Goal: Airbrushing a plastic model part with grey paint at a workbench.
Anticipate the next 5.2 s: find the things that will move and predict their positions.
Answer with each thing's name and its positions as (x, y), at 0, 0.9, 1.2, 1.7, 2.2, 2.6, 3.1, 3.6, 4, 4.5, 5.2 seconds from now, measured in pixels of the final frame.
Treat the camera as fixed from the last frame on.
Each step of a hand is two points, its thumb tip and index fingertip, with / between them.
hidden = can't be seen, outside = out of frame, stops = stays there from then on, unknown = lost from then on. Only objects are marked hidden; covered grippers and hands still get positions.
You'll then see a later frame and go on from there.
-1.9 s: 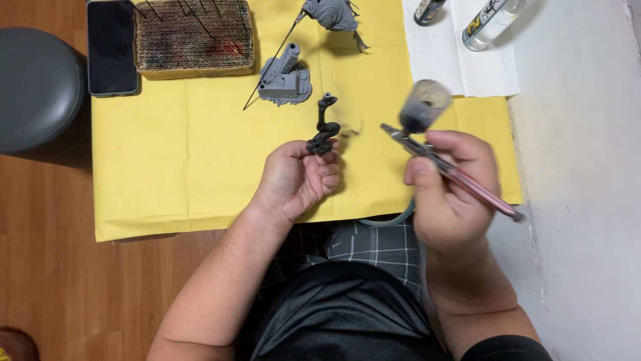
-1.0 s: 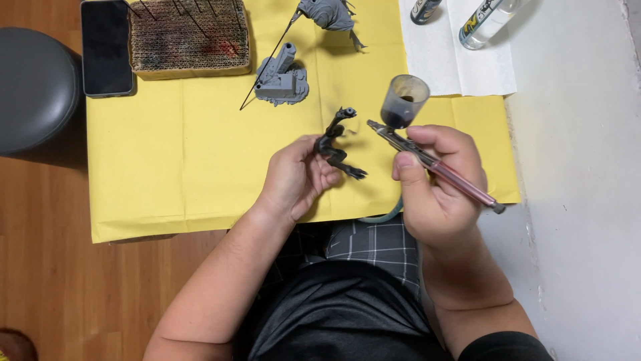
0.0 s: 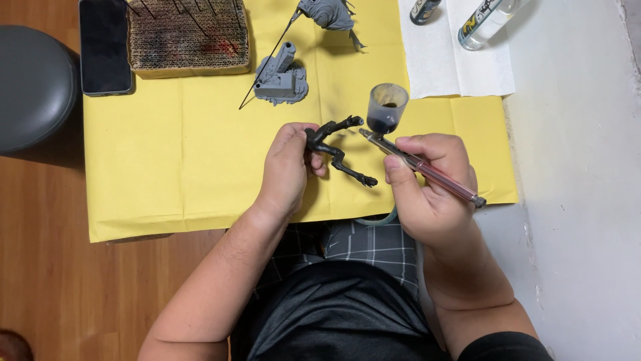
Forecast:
black two-legged model part: (327, 143) (319, 128) (319, 130) (319, 130) (307, 119) (308, 116) (304, 124) (290, 138) (296, 137) (340, 111) (403, 70)
airbrush with paint cup: (414, 161) (418, 159) (421, 157) (418, 157) (445, 157) (433, 160) (432, 148) (433, 149) (435, 149) (452, 150) (472, 162)
left hand: (300, 134)/(318, 130) (283, 134)/(292, 114) (283, 134)/(293, 115) (283, 134)/(293, 116) (276, 127)/(284, 112) (278, 128)/(282, 110) (283, 147)/(281, 128) (268, 150)/(276, 129) (280, 143)/(284, 128) (333, 90)/(342, 87) (392, 49)/(402, 49)
right hand: (395, 153)/(402, 145) (400, 151)/(408, 141) (403, 149)/(410, 139) (401, 151)/(408, 141) (429, 149)/(439, 131) (419, 152)/(423, 136) (420, 144)/(427, 130) (424, 145)/(435, 131) (426, 146)/(437, 132) (445, 147)/(455, 135) (465, 161)/(479, 149)

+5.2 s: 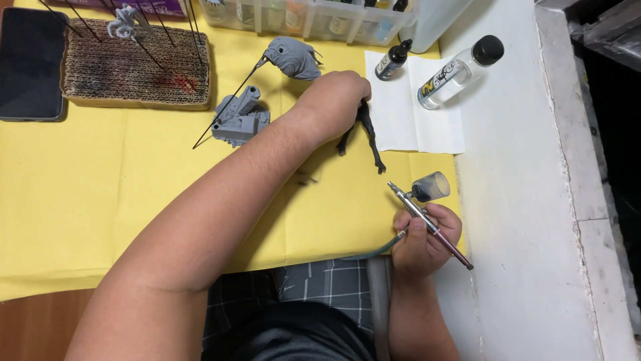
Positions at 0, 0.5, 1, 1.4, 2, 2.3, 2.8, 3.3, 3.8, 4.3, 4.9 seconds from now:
black two-legged model part: (365, 122) (360, 122) (367, 129) (366, 132) (360, 129) (357, 126) (357, 126) (356, 129) (360, 139) stops
airbrush with paint cup: (425, 219) (418, 219) (410, 215) (412, 217) (400, 209) (398, 211) (389, 206) (396, 208) (411, 207) (413, 204) (421, 209)
left hand: (354, 101)/(364, 102) (299, 148)/(300, 149) (344, 114)/(353, 110) (345, 119)/(344, 116) (324, 114)/(336, 118) (329, 114)/(337, 114) (330, 114)/(338, 113) (326, 116)/(333, 117) (322, 121)/(331, 122) (321, 119)/(330, 121) (323, 124)/(326, 135)
right hand: (418, 217)/(431, 206) (412, 216)/(423, 203) (403, 209)/(415, 198) (405, 210)/(417, 199) (392, 208)/(398, 196) (388, 208)/(394, 195) (378, 203)/(385, 194) (386, 205)/(396, 197) (400, 202)/(409, 190) (401, 199)/(413, 194) (410, 204)/(422, 192)

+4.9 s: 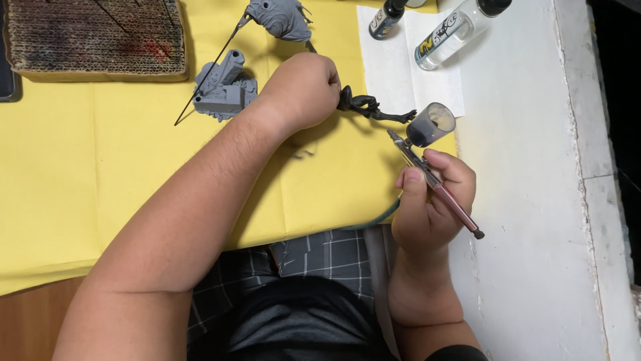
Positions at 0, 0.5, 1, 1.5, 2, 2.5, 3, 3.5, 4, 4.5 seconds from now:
black two-legged model part: (365, 104) (362, 106) (364, 105) (363, 91) (366, 85) (365, 88) (364, 84) stops
airbrush with paint cup: (429, 175) (429, 173) (427, 173) (423, 183) (402, 181) (397, 182) (397, 180) (406, 178) (413, 180) (408, 182)
left hand: (319, 89)/(322, 102) (318, 90)/(322, 104) (326, 88)/(330, 101) (347, 76)/(351, 84) (354, 65)/(361, 62) (354, 67)/(361, 64) (351, 65)/(353, 65) (348, 67)/(351, 70) (350, 62)/(355, 67) (351, 61)/(358, 63)
right hand: (417, 171)/(429, 158) (416, 169)/(433, 163) (414, 168)/(430, 163) (409, 179)/(422, 162) (388, 176)/(398, 161) (382, 177)/(395, 166) (383, 174)/(396, 161) (395, 174)/(408, 161) (398, 175)/(413, 165) (394, 177)/(407, 167)

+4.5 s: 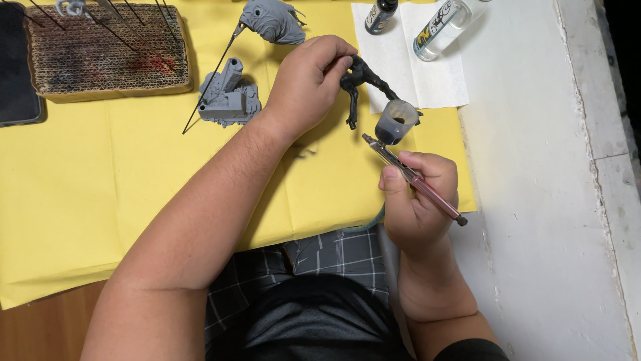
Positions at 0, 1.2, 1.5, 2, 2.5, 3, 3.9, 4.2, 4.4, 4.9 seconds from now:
black two-legged model part: (360, 78) (360, 80) (363, 76) (363, 80) (363, 82) (360, 83) (347, 98) (348, 99) (350, 97) (366, 94)
airbrush with paint cup: (408, 173) (406, 187) (410, 182) (404, 175) (404, 177) (426, 167) (434, 162) (432, 163) stops
left hand: (345, 59)/(353, 60) (348, 58)/(357, 57) (342, 53)/(355, 45) (345, 58)/(357, 50) (345, 58)/(359, 50) (346, 65)/(352, 62) (327, 73)/(341, 72) (324, 97)/(317, 99) (334, 101)/(323, 98) (344, 90)/(341, 86)
right hand: (393, 170)/(406, 159) (391, 181)/(405, 161) (396, 178)/(407, 159) (389, 171)/(405, 160) (387, 172)/(402, 161) (417, 167)/(433, 152) (428, 162)/(437, 150) (427, 158)/(438, 146) (424, 158)/(436, 146) (422, 160)/(434, 150)

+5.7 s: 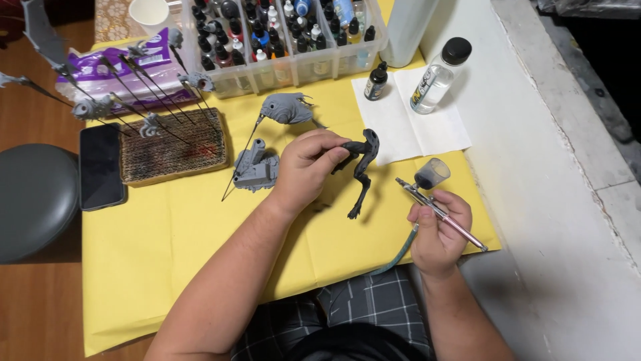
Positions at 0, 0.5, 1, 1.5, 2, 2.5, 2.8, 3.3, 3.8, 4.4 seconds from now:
black two-legged model part: (364, 160) (368, 156) (367, 158) (368, 157) (368, 157) (367, 156) (367, 155) (367, 156) (365, 150) (328, 145)
airbrush with paint cup: (436, 209) (439, 205) (421, 194) (423, 194) (423, 199) (417, 207) (419, 194) (420, 188) (433, 188) (439, 195)
left hand: (349, 149)/(351, 142) (349, 151)/(351, 145) (349, 151)/(350, 147) (350, 151)/(350, 148) (350, 151)/(349, 148) (349, 151)/(348, 148) (350, 152)/(347, 149) (348, 154)/(346, 153) (347, 152)/(342, 151) (330, 138)/(337, 143)
right hand: (427, 204)/(437, 193) (427, 199)/(436, 185) (411, 188)/(416, 180) (412, 189)/(417, 181) (411, 193)/(418, 186) (405, 202)/(411, 195) (410, 189)/(414, 179) (410, 182)/(417, 176) (424, 182)/(436, 168) (431, 188)/(441, 175)

